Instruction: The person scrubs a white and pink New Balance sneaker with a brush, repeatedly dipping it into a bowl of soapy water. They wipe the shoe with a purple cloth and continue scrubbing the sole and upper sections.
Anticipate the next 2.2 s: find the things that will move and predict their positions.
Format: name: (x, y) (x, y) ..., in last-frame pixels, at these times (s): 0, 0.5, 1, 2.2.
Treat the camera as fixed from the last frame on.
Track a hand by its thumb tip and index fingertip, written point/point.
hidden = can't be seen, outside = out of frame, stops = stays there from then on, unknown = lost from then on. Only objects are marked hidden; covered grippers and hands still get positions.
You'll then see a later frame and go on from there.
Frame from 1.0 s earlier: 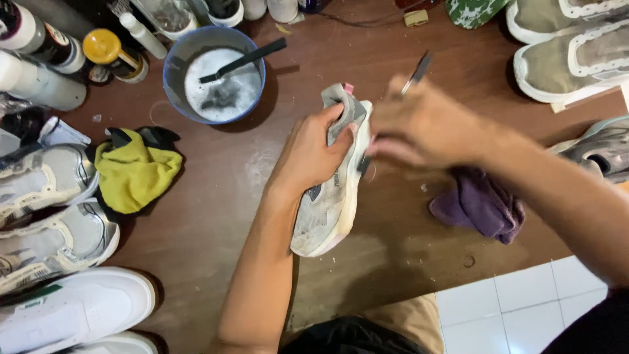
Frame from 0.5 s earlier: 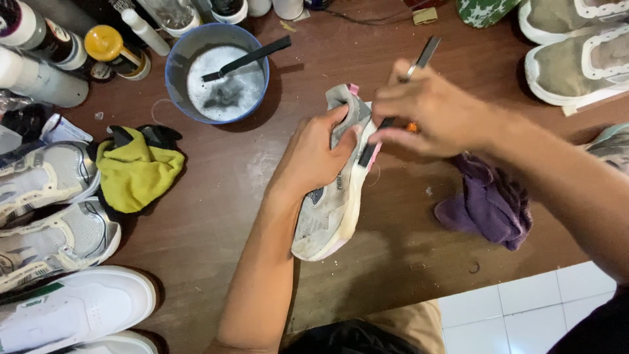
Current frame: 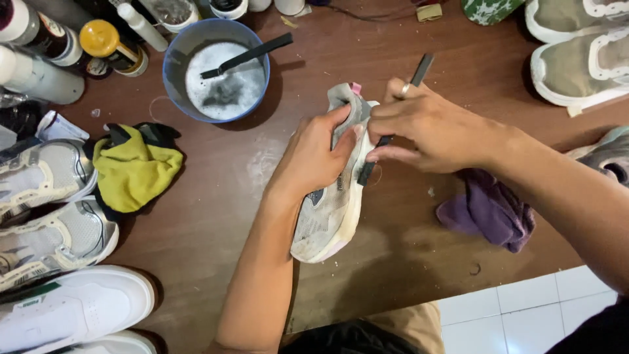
white and pink sneaker: (332, 180) (337, 179) (339, 179) (346, 180)
black scrubbing toothbrush: (393, 119) (397, 131) (405, 123) (386, 221)
left hand: (356, 127)/(348, 141) (358, 126)/(341, 142) (362, 127)/(348, 142) (370, 125)/(339, 142)
right hand: (368, 166)/(385, 151) (364, 169)/(379, 157) (369, 161)/(381, 151) (367, 237)/(374, 236)

